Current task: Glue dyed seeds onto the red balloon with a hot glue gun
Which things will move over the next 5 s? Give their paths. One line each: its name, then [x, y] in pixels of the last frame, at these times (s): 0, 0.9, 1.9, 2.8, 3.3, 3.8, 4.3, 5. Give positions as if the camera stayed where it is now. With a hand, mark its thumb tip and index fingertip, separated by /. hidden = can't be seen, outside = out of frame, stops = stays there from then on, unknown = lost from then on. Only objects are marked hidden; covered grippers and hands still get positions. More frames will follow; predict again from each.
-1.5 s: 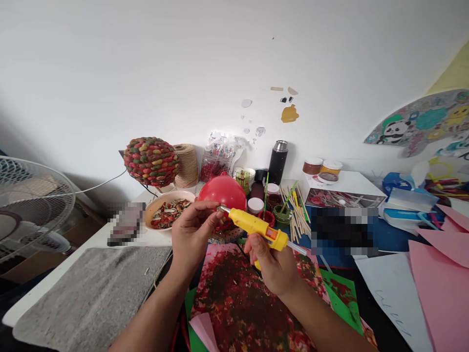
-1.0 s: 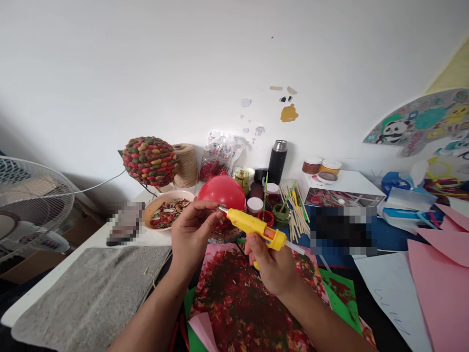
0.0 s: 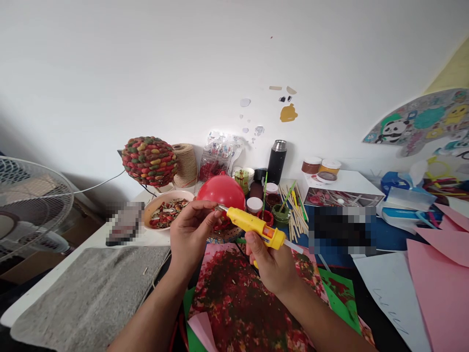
yellow hot glue gun: [256, 227] [255, 225] [255, 225] [254, 226] [251, 226] [252, 224] [270, 210] [267, 212]
small green dyed seed: [218, 207] [216, 206] [216, 205] [215, 205] [214, 204] [200, 197] [181, 204] hidden
left hand: [221, 210]/[215, 206] [219, 209]/[212, 205] [218, 208]/[210, 204] [217, 208]/[209, 205] [216, 208]/[208, 204] [200, 197]/[192, 197] [180, 206]/[172, 204] [229, 213]/[231, 211]
right hand: [246, 230]/[250, 254] [247, 228]/[250, 252] [245, 227]/[250, 252] [242, 227]/[250, 254] [240, 229]/[246, 254] [244, 226]/[245, 248] [269, 210]/[258, 234] [262, 212]/[251, 234]

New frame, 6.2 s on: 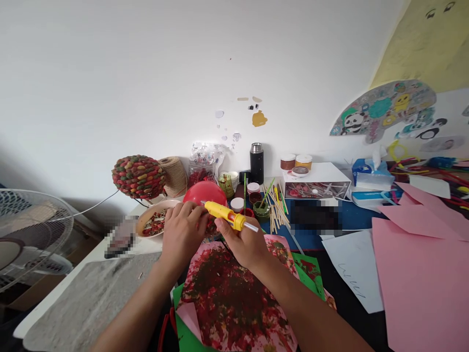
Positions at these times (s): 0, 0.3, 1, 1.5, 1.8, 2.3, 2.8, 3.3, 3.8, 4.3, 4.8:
yellow hot glue gun: [226, 214] [226, 215] [234, 210] [232, 212] [231, 212] [235, 210] [235, 210] [232, 211] [230, 214] [226, 218] [227, 217]
left hand: [205, 211]/[204, 214] [205, 212]/[204, 212] [201, 223]/[184, 200] [203, 220]/[188, 196] [200, 216]/[190, 194] [197, 214]/[190, 195] [200, 212]/[192, 193] [193, 208]/[188, 191] [195, 214]/[190, 193] [207, 211]/[188, 191] [203, 208]/[190, 189]
right hand: [217, 217]/[221, 234] [217, 218]/[220, 234] [224, 213]/[221, 226] [222, 215]/[220, 227] [221, 215]/[219, 228] [225, 213]/[220, 224] [225, 214]/[220, 225] [222, 215]/[221, 229] [219, 218]/[219, 232] stops

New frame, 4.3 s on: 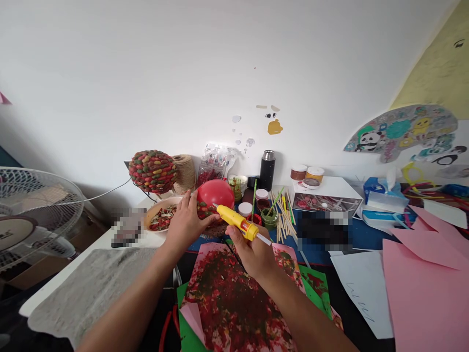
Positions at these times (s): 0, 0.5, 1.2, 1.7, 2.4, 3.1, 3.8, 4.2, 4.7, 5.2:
left hand: [215, 213]/[198, 190] [212, 208]/[201, 188] [205, 209]/[202, 192] [203, 214]/[200, 196] [226, 243]/[233, 235] [221, 252]/[226, 229] [225, 260]/[229, 233] [226, 262]/[226, 231] [230, 269]/[236, 237] [171, 220]/[176, 210]
right hand: [229, 225]/[225, 235] [230, 224]/[226, 236] [234, 223]/[229, 239] [231, 224]/[227, 239] [236, 227]/[222, 238] [240, 223]/[224, 231] [236, 224]/[222, 229] [234, 225]/[221, 228] [237, 225]/[221, 232] [237, 220]/[225, 231]

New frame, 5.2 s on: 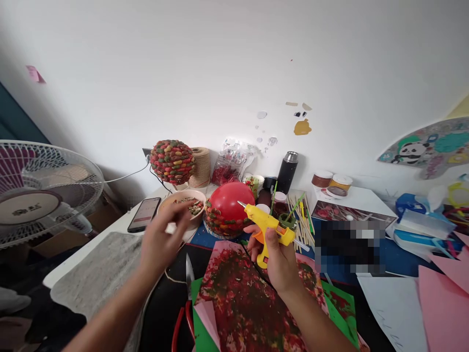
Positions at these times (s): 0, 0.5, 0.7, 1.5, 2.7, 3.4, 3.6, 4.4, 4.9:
yellow hot glue gun: [269, 226] [264, 227] [263, 228] [259, 229] [256, 231] [265, 227] [267, 227] [255, 232] [254, 232]
small olive dyed seed: hidden hidden hidden [217, 225] [236, 249] hidden hidden [217, 215] [220, 216]
left hand: [190, 215]/[195, 205] [180, 208]/[182, 211] [179, 208]/[179, 213] [224, 231]/[211, 226] [241, 254]/[237, 246] [247, 271]/[249, 237] [255, 288]/[260, 247] [217, 216]/[212, 211] [222, 219]/[218, 213]
right hand: [266, 226]/[246, 234] [263, 227]/[245, 236] [260, 229]/[243, 238] [248, 233]/[241, 244] [243, 235]/[237, 240] [267, 227]/[238, 235] [269, 229]/[241, 235] [252, 237]/[237, 254] [250, 236]/[244, 257]

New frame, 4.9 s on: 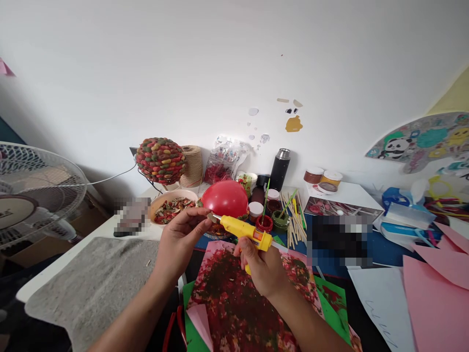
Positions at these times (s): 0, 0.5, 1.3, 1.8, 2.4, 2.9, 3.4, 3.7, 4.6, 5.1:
right hand: [242, 235]/[237, 257] [240, 235]/[239, 259] [238, 235]/[240, 261] [236, 235]/[241, 261] [235, 236]/[242, 262] [234, 236]/[242, 261] [234, 237]/[239, 259] [230, 239]/[229, 252] [232, 239]/[231, 255] [234, 237]/[238, 260]

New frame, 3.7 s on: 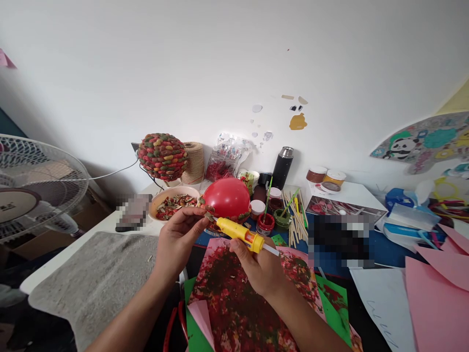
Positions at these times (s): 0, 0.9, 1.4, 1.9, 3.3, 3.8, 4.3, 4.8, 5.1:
left hand: [208, 218]/[204, 213] [209, 219]/[204, 215] [213, 221]/[208, 217] [214, 222]/[209, 218] [205, 218]/[200, 213] [208, 217]/[202, 213] [200, 216]/[194, 212] [205, 218]/[200, 214] [206, 219]/[202, 215]
right hand: [233, 236]/[231, 250] [235, 237]/[233, 253] [236, 235]/[239, 258] [236, 235]/[238, 255] [229, 240]/[231, 255] [230, 240]/[227, 246] [237, 237]/[230, 248] [238, 235]/[237, 256] [236, 232]/[238, 256]

